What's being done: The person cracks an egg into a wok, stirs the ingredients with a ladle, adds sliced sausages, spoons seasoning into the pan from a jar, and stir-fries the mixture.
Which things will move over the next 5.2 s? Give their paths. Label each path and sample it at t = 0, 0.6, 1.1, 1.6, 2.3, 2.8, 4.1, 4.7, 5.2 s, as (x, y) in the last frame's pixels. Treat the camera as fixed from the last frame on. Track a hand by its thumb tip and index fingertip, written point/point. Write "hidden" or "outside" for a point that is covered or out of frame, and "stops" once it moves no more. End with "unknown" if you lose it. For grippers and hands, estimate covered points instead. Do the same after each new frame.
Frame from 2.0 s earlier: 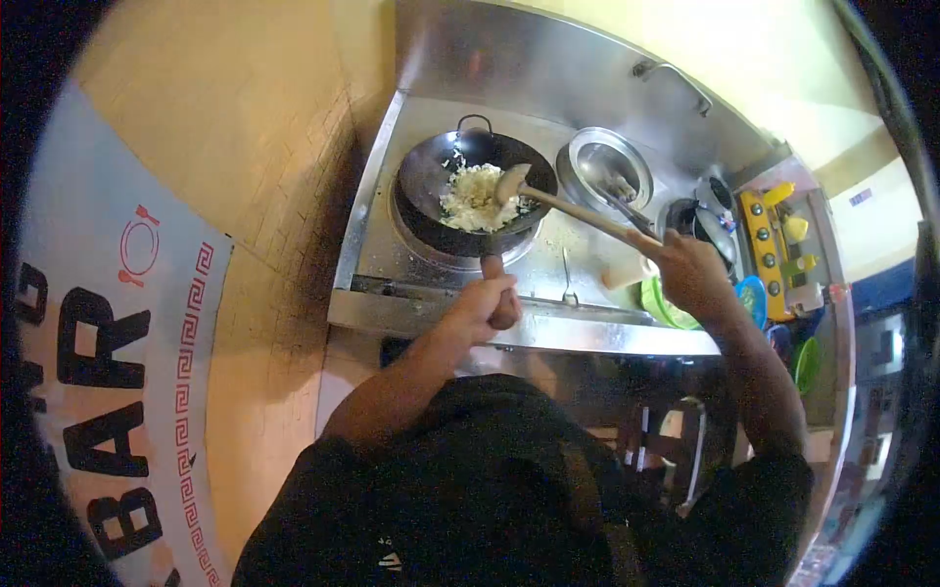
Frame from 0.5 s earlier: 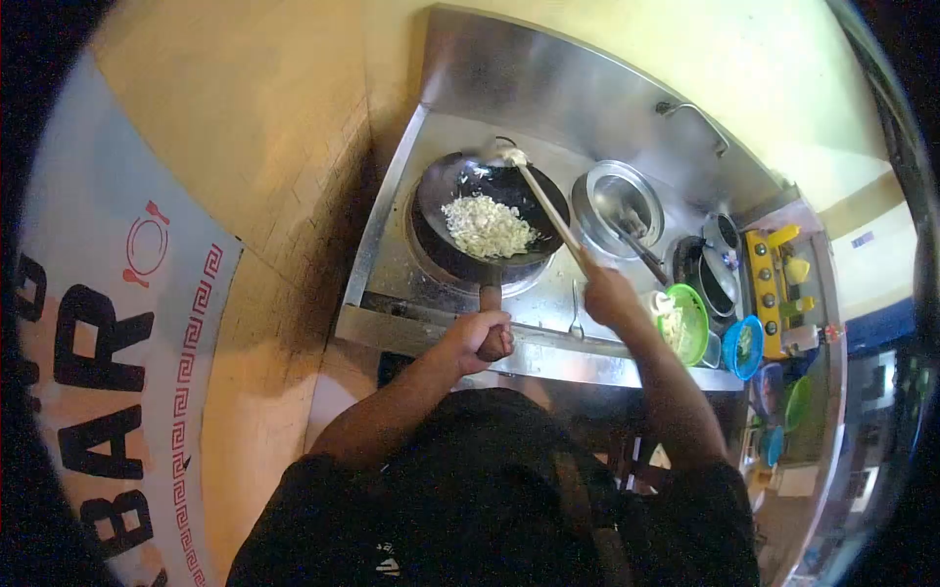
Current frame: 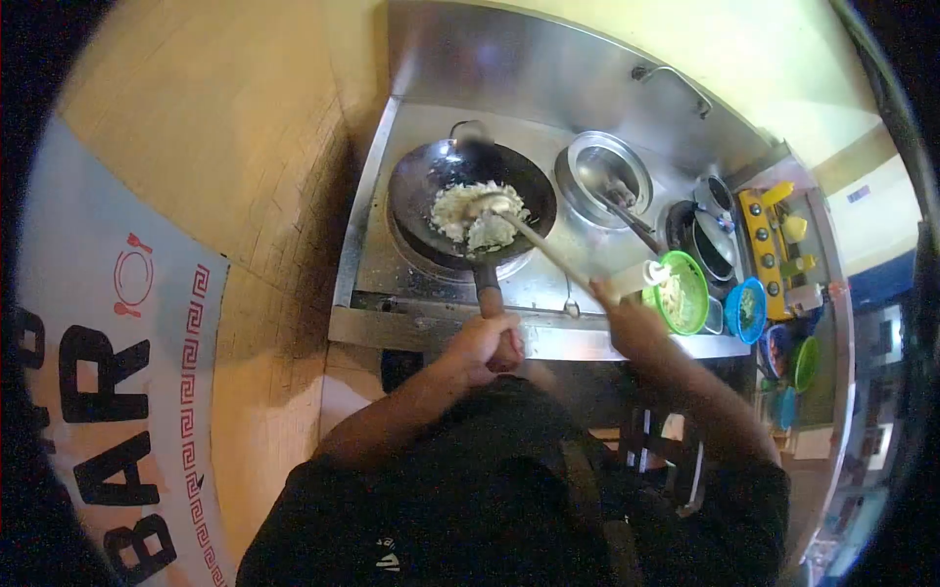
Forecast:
black wok with wooden handle: (472, 198) (465, 185) (461, 183) (460, 181) (463, 179) (466, 179) (468, 187) (471, 183) (472, 191)
long-handled metal ladle: (546, 249) (552, 199) (529, 234) (524, 225) (514, 213) (534, 243) (531, 264) (503, 236) (578, 264)
left hand: (512, 313)/(510, 325) (487, 307)/(485, 312) (482, 306)/(478, 311) (480, 307)/(475, 312) (478, 306)/(473, 312) (477, 305)/(474, 312) (496, 309)/(493, 315) (488, 303)/(482, 314) (502, 305)/(500, 313)
right hand: (620, 316)/(601, 280) (590, 265)/(587, 232) (562, 275)/(558, 263) (550, 251)/(548, 256) (539, 240)/(542, 262) (573, 270)/(579, 272) (599, 330)/(583, 288) (537, 296)/(530, 252) (630, 319)/(613, 279)

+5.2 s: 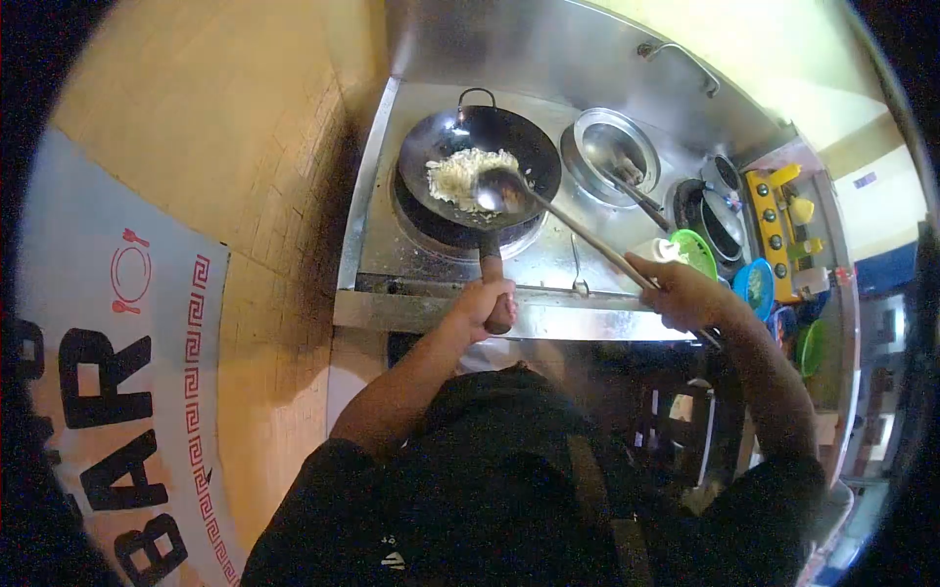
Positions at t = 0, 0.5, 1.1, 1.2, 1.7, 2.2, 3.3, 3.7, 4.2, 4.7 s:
black wok with wooden handle: (479, 167) (470, 161) (471, 164) (469, 162) (466, 157) (476, 154) (474, 178) (471, 164) (318, 219) (318, 219)
long-handled metal ladle: (590, 241) (539, 226) (600, 203) (589, 210) (523, 181) (517, 209) (569, 218) (571, 193) (515, 171) (524, 211)
left hand: (512, 284)/(510, 292) (493, 285)/(489, 292) (514, 280)/(511, 289) (510, 283)/(506, 290) (479, 285)/(478, 286) (483, 282)/(483, 289) (527, 297)/(524, 305) (503, 285)/(504, 293) (386, 566)/(485, 481) outside
right hand: (645, 298)/(626, 257) (591, 290)/(571, 243) (675, 241)/(638, 207) (648, 251)/(620, 216) (553, 239)/(548, 205) (565, 266)/(548, 224) (635, 278)/(612, 241) (634, 240)/(607, 208) (549, 231)/(545, 197) (576, 253)/(552, 216)

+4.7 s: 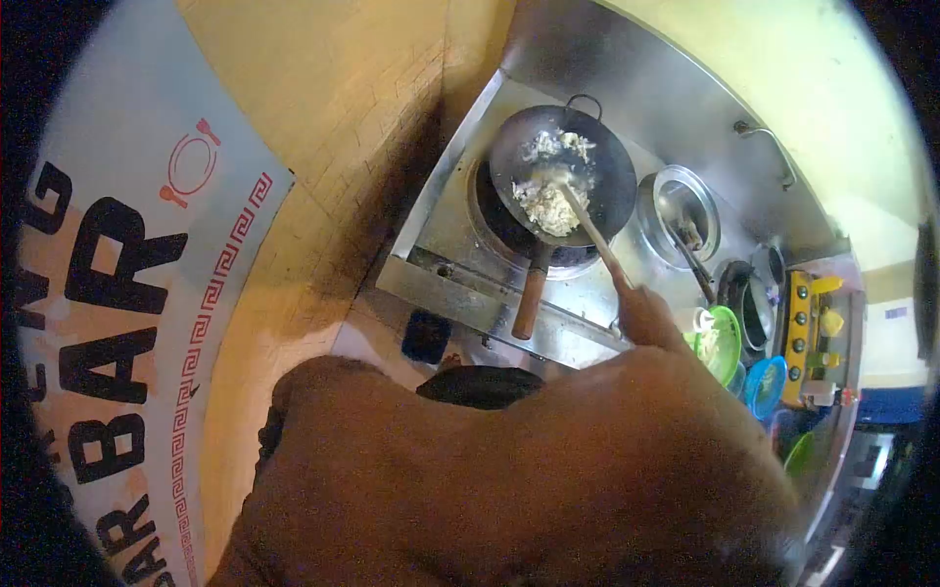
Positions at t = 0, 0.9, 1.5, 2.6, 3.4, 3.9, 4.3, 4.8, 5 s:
black wok with wooden handle: (562, 175) (574, 199) (569, 182) (572, 184) (565, 176) stops
long-handled metal ladle: (598, 242) (626, 251) (596, 247) (659, 286) (623, 265) (623, 258) (601, 231) (593, 223) (622, 228)
left hand: outside (580, 323)/(575, 332) (554, 306)/(551, 311) (562, 310)/(557, 316) (541, 303)/(539, 305) stops
right hand: (632, 297)/(621, 255) (662, 323)/(656, 282) (617, 319)/(617, 275) (701, 353)/(690, 309) (635, 301)/(632, 291) (643, 299)/(640, 302) (623, 262)/(627, 269) (627, 282)/(625, 247) (640, 291)/(638, 255)

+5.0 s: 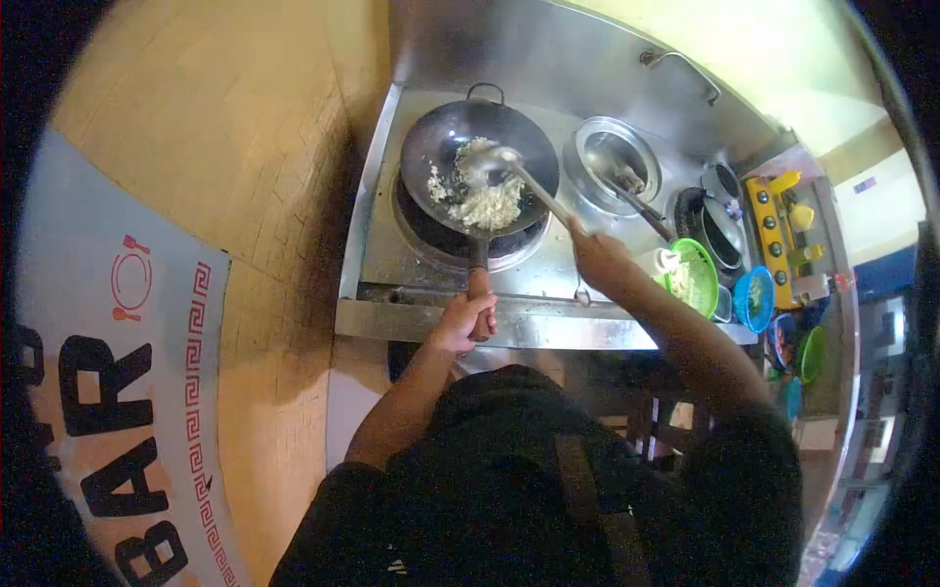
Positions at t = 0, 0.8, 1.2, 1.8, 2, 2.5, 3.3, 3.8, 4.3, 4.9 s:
black wok with wooden handle: (479, 167) (480, 176) (475, 183) (485, 188) (483, 177) (478, 169) (484, 172) (482, 177) (473, 164) (473, 164)
long-handled metal ladle: (546, 200) (566, 225) (568, 215) (569, 225) (604, 224) (544, 241) (517, 251) (591, 216) (531, 221) (518, 204)
left hand: (492, 297)/(490, 300) (514, 298)/(508, 305) (525, 306)/(521, 315) (535, 310)/(532, 320) (520, 295)/(518, 302) (498, 294)/(493, 301) (500, 295)/(496, 303) (511, 292)/(509, 299) (455, 354)/(471, 359) (500, 359)/(493, 359)
right hand: (585, 255)/(572, 220) (618, 289)/(600, 246) (626, 276)/(608, 239) (637, 286)/(616, 250) (682, 275)/(654, 240) (594, 304)/(580, 263) (566, 309)/(549, 264) (659, 259)/(633, 227) (561, 260)/(560, 240) (577, 251)/(562, 216)

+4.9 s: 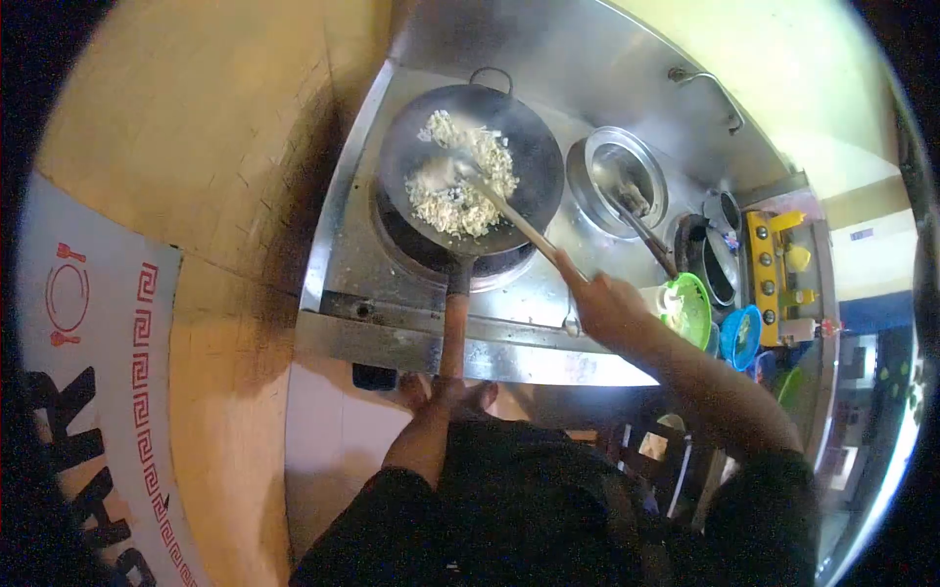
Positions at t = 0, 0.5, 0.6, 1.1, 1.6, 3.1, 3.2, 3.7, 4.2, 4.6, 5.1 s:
black wok with wooden handle: (472, 169) (479, 172) (478, 190) (472, 177) (471, 172) (473, 169) (473, 169) (477, 190) (476, 174) stops
long-handled metal ladle: (521, 227) (550, 280) (565, 248) (577, 217) (553, 264) (531, 196) (514, 232) (550, 260) (581, 224) (538, 253) (521, 257)
left hand: (474, 379)/(465, 377) (484, 344)/(494, 355) (511, 351)/(510, 366) (489, 344)/(485, 350) (479, 342)/(477, 346) (483, 339)/(481, 348) (484, 336)/(481, 346) (525, 362)/(518, 373) (503, 346)/(498, 351) stops
right hand: (584, 293)/(571, 249) (597, 347)/(586, 304) (617, 322)/(605, 283) (611, 297)/(612, 255) (568, 310)/(566, 295) (567, 258)/(568, 226) (558, 294)/(560, 255) (594, 327)/(583, 287) (606, 295)/(605, 256) (549, 293)/(547, 273) (553, 308)/(549, 286)

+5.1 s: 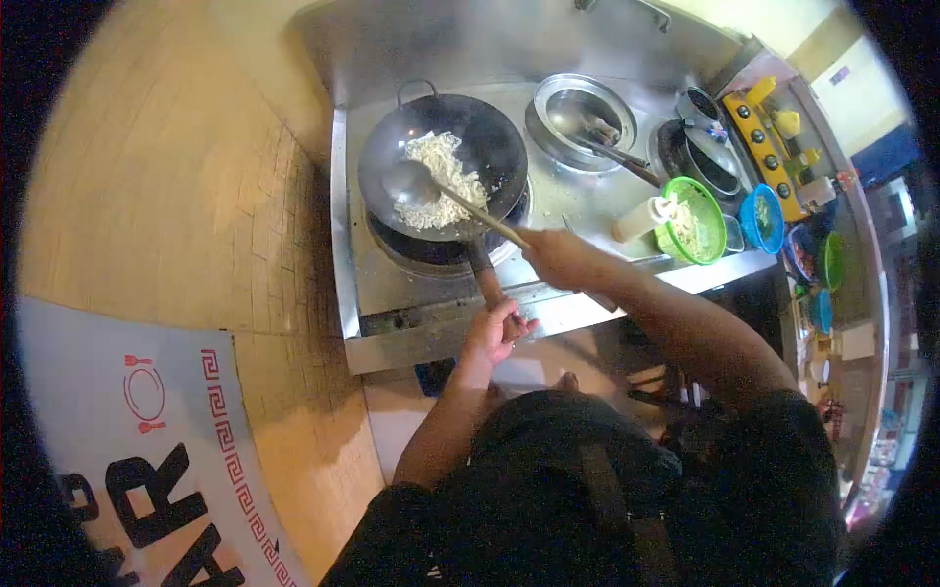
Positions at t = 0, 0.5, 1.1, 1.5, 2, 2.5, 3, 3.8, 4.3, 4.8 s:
long-handled metal ladle: (492, 223) (521, 245) (545, 255) (545, 255) hidden hidden hidden hidden hidden hidden
left hand: (512, 302)/(511, 309) (509, 301)/(507, 309) (582, 384)/(577, 387) (698, 373)/(690, 360) (781, 433)/(794, 434) (646, 532)/(647, 534) (640, 506)/(645, 501) (617, 497)/(620, 485) outside outside
right hand: (538, 255)/(530, 238) (553, 287)/(547, 252) (656, 381)/(641, 355) (703, 474)/(695, 472) (596, 520)/(584, 523) outside outside outside outside outside

